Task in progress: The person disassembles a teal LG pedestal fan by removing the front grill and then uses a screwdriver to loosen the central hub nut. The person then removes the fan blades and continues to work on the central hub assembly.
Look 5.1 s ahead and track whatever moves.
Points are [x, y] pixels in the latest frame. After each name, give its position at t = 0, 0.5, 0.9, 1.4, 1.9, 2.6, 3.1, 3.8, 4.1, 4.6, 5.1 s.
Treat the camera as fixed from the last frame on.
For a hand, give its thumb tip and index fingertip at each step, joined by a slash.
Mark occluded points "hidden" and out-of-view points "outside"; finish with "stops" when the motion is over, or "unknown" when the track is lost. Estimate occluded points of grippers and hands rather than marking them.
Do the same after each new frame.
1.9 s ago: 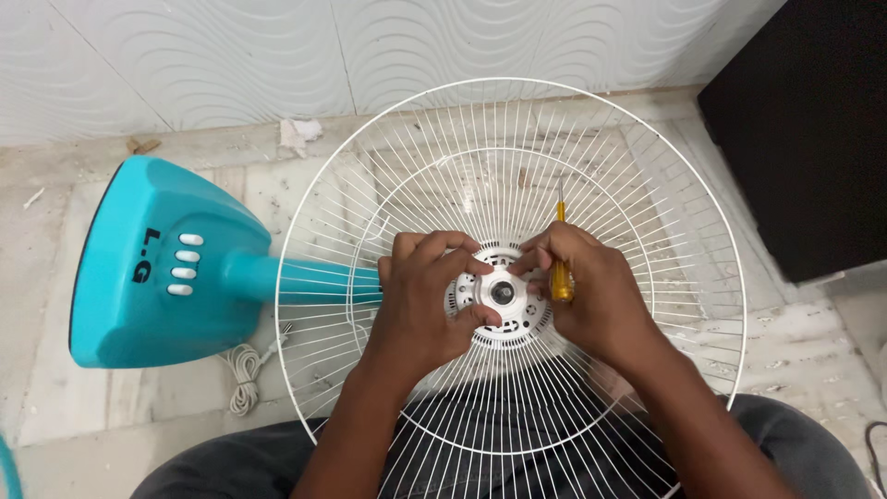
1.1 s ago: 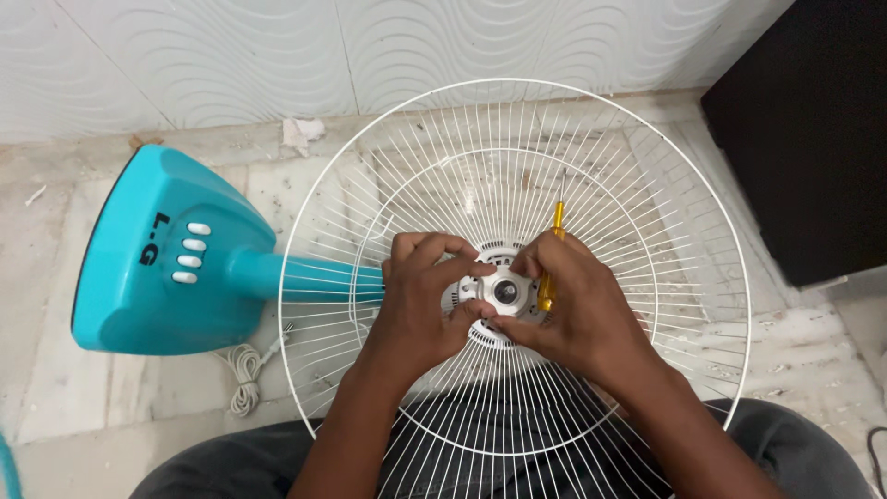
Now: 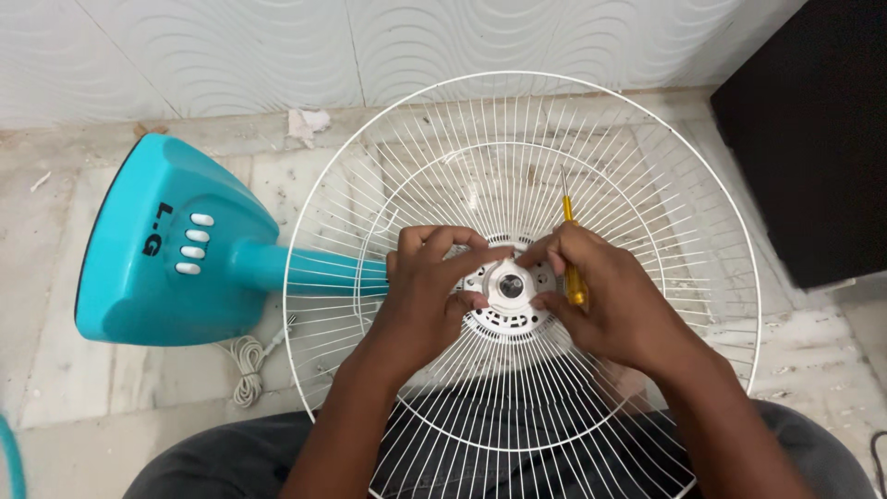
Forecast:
left hand: [485, 308]/[509, 260] [499, 324]/[488, 278] [518, 329]/[474, 300] [518, 325]/[475, 310] [501, 327]/[471, 318] [511, 337]/[506, 269] [522, 345]/[489, 277] [507, 328]/[482, 323] [509, 328]/[490, 274] [500, 330]/[508, 266] [526, 333]/[484, 297]
right hand: [532, 304]/[553, 275] [552, 308]/[552, 280] [515, 290]/[538, 264] [524, 324]/[535, 268] [517, 318]/[541, 274] [542, 288]/[564, 264] [523, 314]/[553, 276] [529, 309]/[552, 274] [547, 297]/[550, 279] [534, 295]/[549, 270] [529, 332]/[536, 270]

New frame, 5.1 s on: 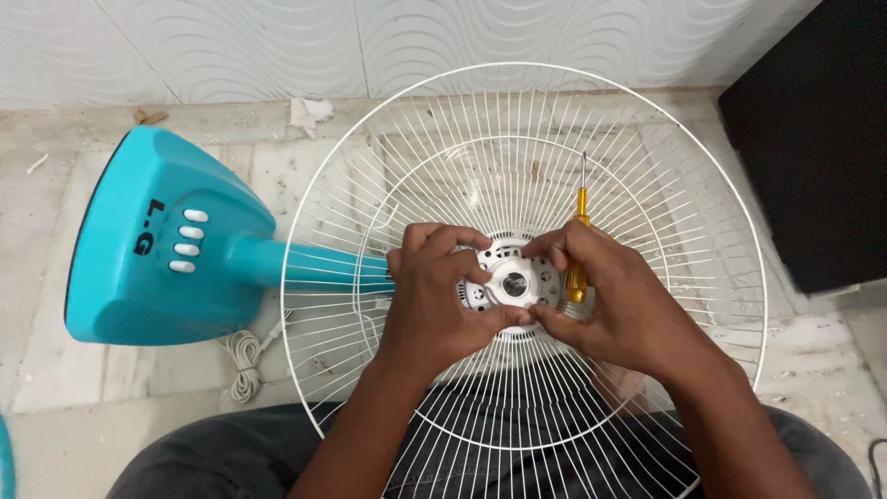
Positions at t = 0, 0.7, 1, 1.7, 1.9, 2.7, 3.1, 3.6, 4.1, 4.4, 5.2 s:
yellow screwdriver: [581, 226] [557, 238] [581, 228] [572, 230] [566, 238] [580, 234] [572, 235] [587, 227] [574, 228] [580, 219] [592, 220]
left hand: [528, 330]/[487, 293] [510, 322]/[503, 267] [516, 324]/[500, 263] [523, 349]/[486, 324] [524, 342]/[478, 323] [534, 345]/[501, 261] [525, 331]/[518, 252] [526, 334]/[511, 252] [531, 339]/[518, 240] [532, 335]/[516, 237] [527, 326]/[517, 238]
right hand: [530, 329]/[540, 268] [557, 302]/[548, 273] [547, 275]/[562, 263] [532, 292]/[553, 268] [547, 297]/[550, 273] [533, 317]/[552, 266] [545, 287]/[557, 274] [541, 269]/[566, 262] [527, 306]/[551, 267] [524, 309]/[546, 259] [542, 262]/[564, 253]

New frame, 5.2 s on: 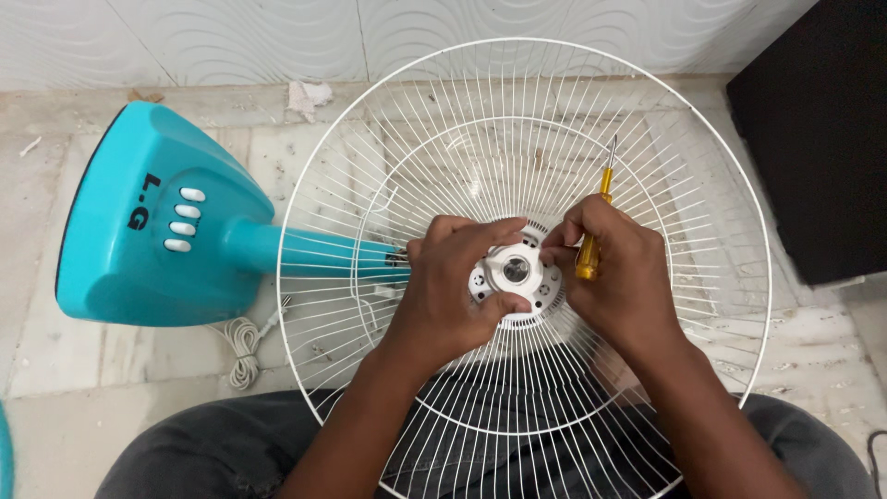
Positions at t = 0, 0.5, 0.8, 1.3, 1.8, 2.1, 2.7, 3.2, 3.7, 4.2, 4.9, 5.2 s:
left hand: [532, 315]/[523, 226] [525, 321]/[528, 220] [520, 312]/[520, 216] [539, 329]/[510, 227] [500, 270]/[509, 214] [491, 260]/[500, 215] [502, 273]/[508, 221] [486, 264]/[497, 228] [505, 299]/[518, 233] [514, 312]/[519, 244] [513, 304]/[531, 237] [492, 285]/[491, 245]
right hand: [548, 251]/[571, 241] [535, 308]/[545, 253] [548, 271]/[556, 255] [535, 317]/[549, 256] [542, 272]/[557, 253] [549, 262]/[566, 247] [543, 265]/[559, 251] [561, 252]/[563, 239] [560, 253]/[563, 241] [552, 260]/[551, 243] [541, 264]/[549, 244] [542, 254]/[553, 235]

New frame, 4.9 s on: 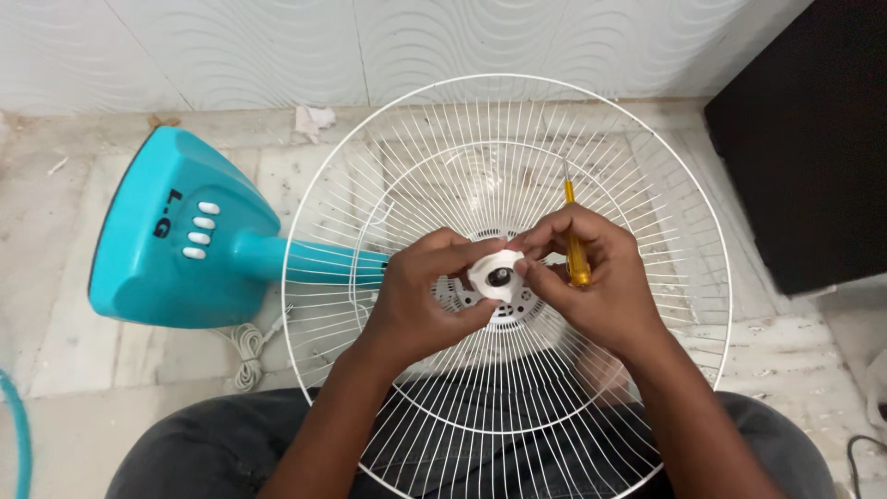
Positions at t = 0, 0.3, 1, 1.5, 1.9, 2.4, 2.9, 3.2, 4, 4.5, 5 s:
white plastic lock nut: [499, 274] [498, 267] [119, 462] outside outside outside outside outside stops
white wire rear fan grille: [502, 276] [502, 276] [502, 276] [502, 276] [502, 276] [502, 276] [502, 276] [502, 276] [505, 248] [513, 226] [481, 148]
yellow screwdriver: [572, 222] [577, 226] [255, 389] outside outside [118, 497] outside outside [800, 299] [763, 316] [840, 287]
left hand: [494, 306]/[510, 242] [473, 287]/[473, 250] [138, 446]/[132, 397] outside outside outside outside outside [343, 292]/[317, 270] [308, 283]/[308, 252] [133, 253]/[141, 204]
right hand: [520, 268]/[526, 248] [521, 258]/[530, 240] [181, 421]/[197, 388] outside outside outside outside outside [725, 271]/[764, 263] [726, 305]/[752, 268] [778, 252]/[813, 212]

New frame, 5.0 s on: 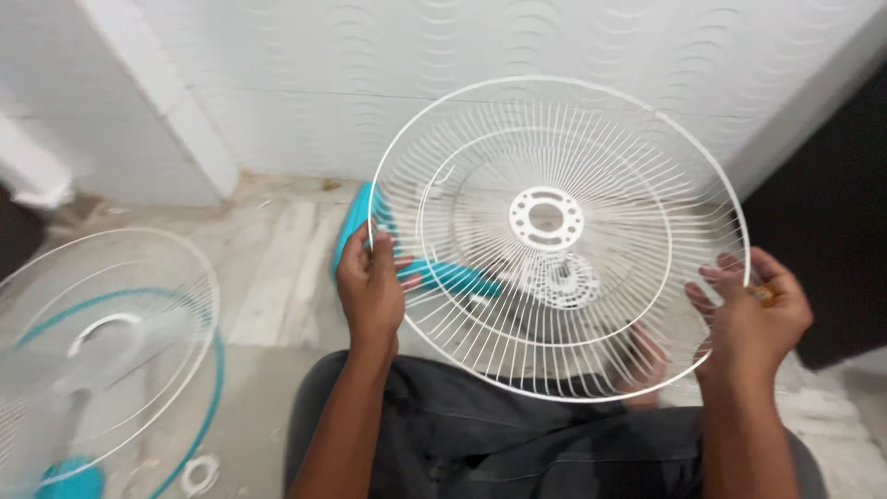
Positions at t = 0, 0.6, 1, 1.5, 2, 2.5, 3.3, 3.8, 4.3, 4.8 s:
white wire rear fan grille: [546, 218] [279, 231] [152, 288] [110, 334] [136, 332] [126, 364] [126, 364] hidden hidden hidden
yellow screwdriver: [761, 294] [457, 202] [288, 278] [222, 339] [260, 346] [418, 300] [650, 234] [600, 238] [607, 254] [583, 262]
teal fan body with white motor: [423, 273] [423, 273] [423, 273] [423, 273] [423, 273] [423, 273] [423, 273] [409, 277] [394, 292] [394, 295]
left hand: [385, 234]/[381, 218] [58, 365]/[95, 349] outside [7, 490]/[29, 479] [49, 441]/[73, 452] [208, 297]/[162, 296] [554, 302]/[533, 229] [544, 330]/[550, 253] [527, 332]/[532, 264] [531, 341]/[538, 279]
right hand: [721, 272]/[740, 252] [416, 193]/[429, 175] [247, 277]/[272, 247] [182, 358]/[196, 321] [222, 356]/[219, 343] [384, 292]/[375, 285] [646, 218]/[629, 212] [615, 225]/[592, 235] [597, 248]/[602, 247] [574, 265]/[576, 257]

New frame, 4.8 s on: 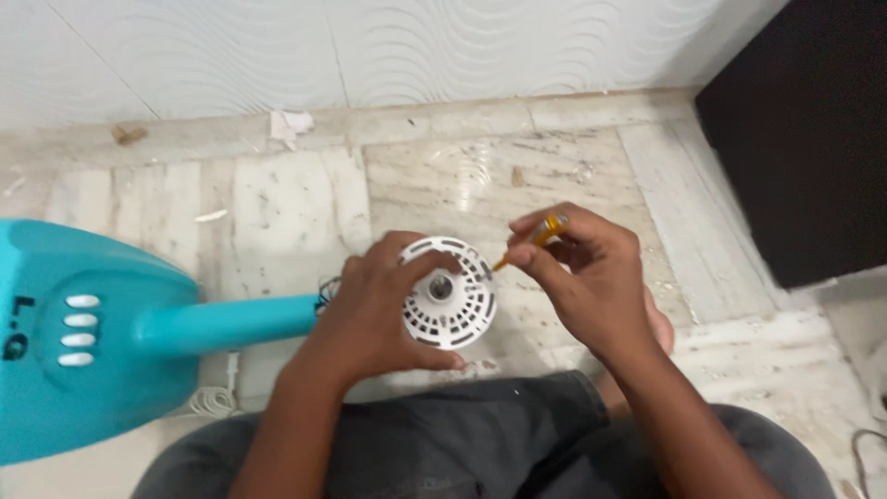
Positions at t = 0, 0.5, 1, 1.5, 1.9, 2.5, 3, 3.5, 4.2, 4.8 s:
yellow screwdriver: [528, 244] [519, 248] [506, 256] [514, 256] [510, 260] [502, 264] [498, 264] [498, 266] [504, 258] [498, 262]
left hand: [453, 371]/[460, 267] [450, 375]/[461, 280] [460, 368]/[459, 279] [476, 359]/[467, 268] stops
right hand: [514, 249]/[516, 234] [509, 254]/[517, 231] [488, 271]/[501, 243] [495, 270]/[508, 244] [491, 272]/[504, 246] [487, 262]/[504, 234] [481, 267]/[485, 245] [491, 267]/[484, 253] [503, 258]/[507, 212] [499, 261]/[490, 241]

